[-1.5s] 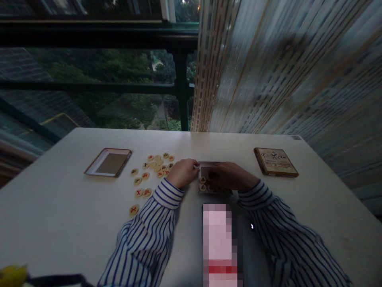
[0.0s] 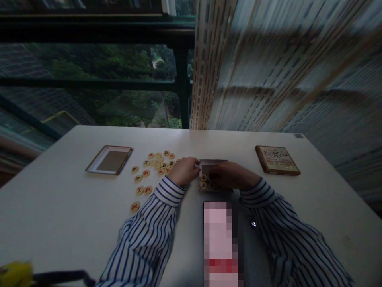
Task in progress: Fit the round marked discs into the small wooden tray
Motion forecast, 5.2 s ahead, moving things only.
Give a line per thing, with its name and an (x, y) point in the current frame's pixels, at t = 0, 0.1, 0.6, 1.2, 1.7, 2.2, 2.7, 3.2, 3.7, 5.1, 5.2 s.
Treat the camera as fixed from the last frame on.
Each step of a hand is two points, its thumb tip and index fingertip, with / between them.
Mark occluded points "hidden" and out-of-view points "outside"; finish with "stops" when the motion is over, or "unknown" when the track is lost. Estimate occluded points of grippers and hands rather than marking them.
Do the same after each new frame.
left hand: (200, 169)/(201, 165) (200, 169)/(201, 165) (199, 168)/(201, 164) (192, 161)/(194, 156) (184, 157)/(185, 153) (159, 156)/(158, 152) (141, 166)/(141, 161) (123, 171)/(125, 166) (126, 174)/(127, 170) (138, 181)/(139, 173) (138, 181)/(139, 172)
right hand: (215, 179)/(215, 181) (215, 179)/(214, 182) (215, 178)/(214, 179) (220, 168)/(217, 169) (221, 168)/(219, 170) (215, 164)/(214, 166) (213, 165)/(210, 166) (208, 167)/(206, 168) (185, 170)/(184, 169) (152, 173)/(154, 176) (152, 173)/(153, 175)

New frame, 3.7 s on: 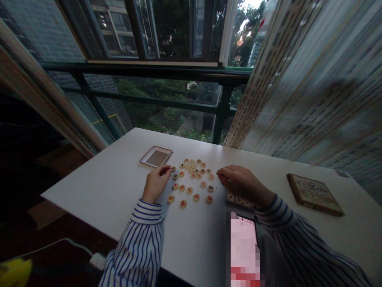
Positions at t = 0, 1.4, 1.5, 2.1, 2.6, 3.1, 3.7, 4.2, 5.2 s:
round wooden disc with dark character: (175, 177) (174, 176) (174, 177) (173, 172) (173, 172) (182, 173) (201, 173) (215, 176) (242, 169)
left hand: (172, 170)/(172, 167) (175, 178)/(176, 172) (175, 178)/(176, 172) (174, 175)/(173, 168) (175, 175)/(174, 169) (183, 176)/(183, 170) (202, 177)/(201, 170) (215, 179)/(216, 172) (243, 173)/(243, 166)
right hand: (221, 177)/(218, 177) (189, 174)/(189, 177) (190, 174)/(189, 177) (191, 174)/(190, 177) (197, 173)/(196, 176) (206, 171)/(202, 172) (219, 173)/(214, 172) (232, 177)/(226, 174) (249, 171)/(245, 169)

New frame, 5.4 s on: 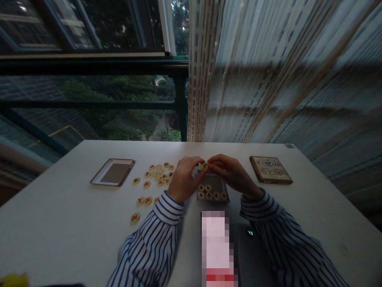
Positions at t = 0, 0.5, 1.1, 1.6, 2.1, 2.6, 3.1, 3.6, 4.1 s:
round wooden disc with dark character: (204, 166) (208, 164) (208, 167) (208, 170) (211, 174) (215, 177) (216, 183) (215, 187) (216, 188)
left hand: (206, 169)/(205, 162) (206, 168)/(206, 161) (207, 167)/(207, 167) (207, 170)/(209, 170) (208, 172)/(209, 173) (198, 171)/(198, 169) (199, 178)/(199, 174) (198, 180)/(200, 176) (197, 181)/(201, 177)
right hand: (210, 168)/(208, 165) (213, 167)/(210, 164) (212, 169)/(207, 168) (211, 176)/(207, 172) (210, 179)/(206, 174) (216, 181)/(213, 179) (217, 185)/(216, 185) (216, 186)/(217, 187) (218, 187)/(217, 188)

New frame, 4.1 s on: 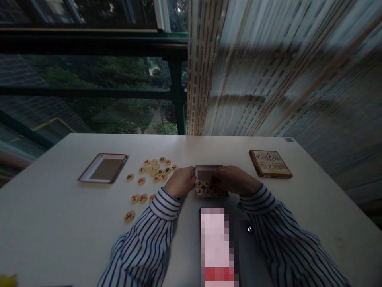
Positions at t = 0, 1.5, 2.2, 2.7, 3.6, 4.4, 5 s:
left hand: (195, 177)/(199, 172) (195, 177)/(198, 173) (194, 178)/(199, 170) (195, 178)/(200, 172) (192, 168)/(194, 160) (179, 159)/(180, 152) (140, 169)/(140, 161)
right hand: (217, 182)/(216, 184) (220, 179)/(220, 181) (225, 178)/(224, 179) (225, 178)/(224, 180) (220, 168)/(220, 169) (222, 163)/(221, 164) (217, 163)/(214, 161)

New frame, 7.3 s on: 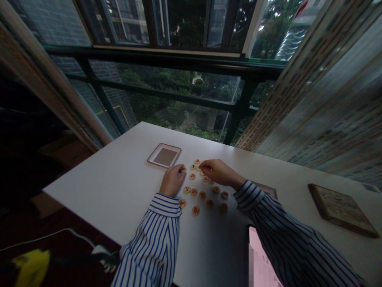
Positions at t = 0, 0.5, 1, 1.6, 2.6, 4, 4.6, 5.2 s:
round wooden disc with dark character: (183, 171) (184, 170) (182, 165) (200, 173) (241, 183) (270, 183) stops
left hand: (184, 173)/(185, 165) (184, 172)/(186, 166) (184, 169)/(183, 161) (202, 177)/(199, 167) (242, 188)/(244, 180) (270, 191)/(267, 175) (271, 185)/(265, 176) (271, 181)/(269, 179)
right hand: (204, 169)/(199, 172) (204, 171)/(199, 174) (208, 172)/(204, 176) (225, 177)/(217, 177) (260, 188)/(253, 186) (279, 183)/(276, 183) (281, 185)/(276, 182) (280, 185)/(273, 181)

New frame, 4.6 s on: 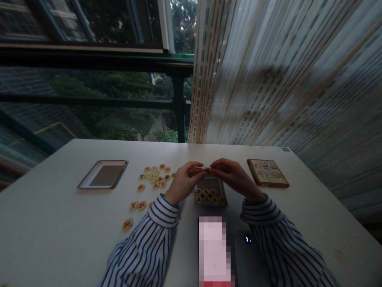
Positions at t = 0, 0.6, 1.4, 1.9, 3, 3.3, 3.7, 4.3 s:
round wooden disc with dark character: (207, 169) (207, 169) (207, 172) (210, 175) (222, 186) (221, 189) stops
left hand: (206, 174)/(204, 166) (205, 171)/(207, 168) (206, 172)/(207, 172) (207, 175)/(209, 175) (197, 182)/(197, 175) (196, 183)/(197, 176) unknown
right hand: (212, 172)/(211, 170) (211, 172)/(208, 169) (210, 179)/(206, 174) (212, 181)/(208, 177) (222, 191)/(220, 189) stops

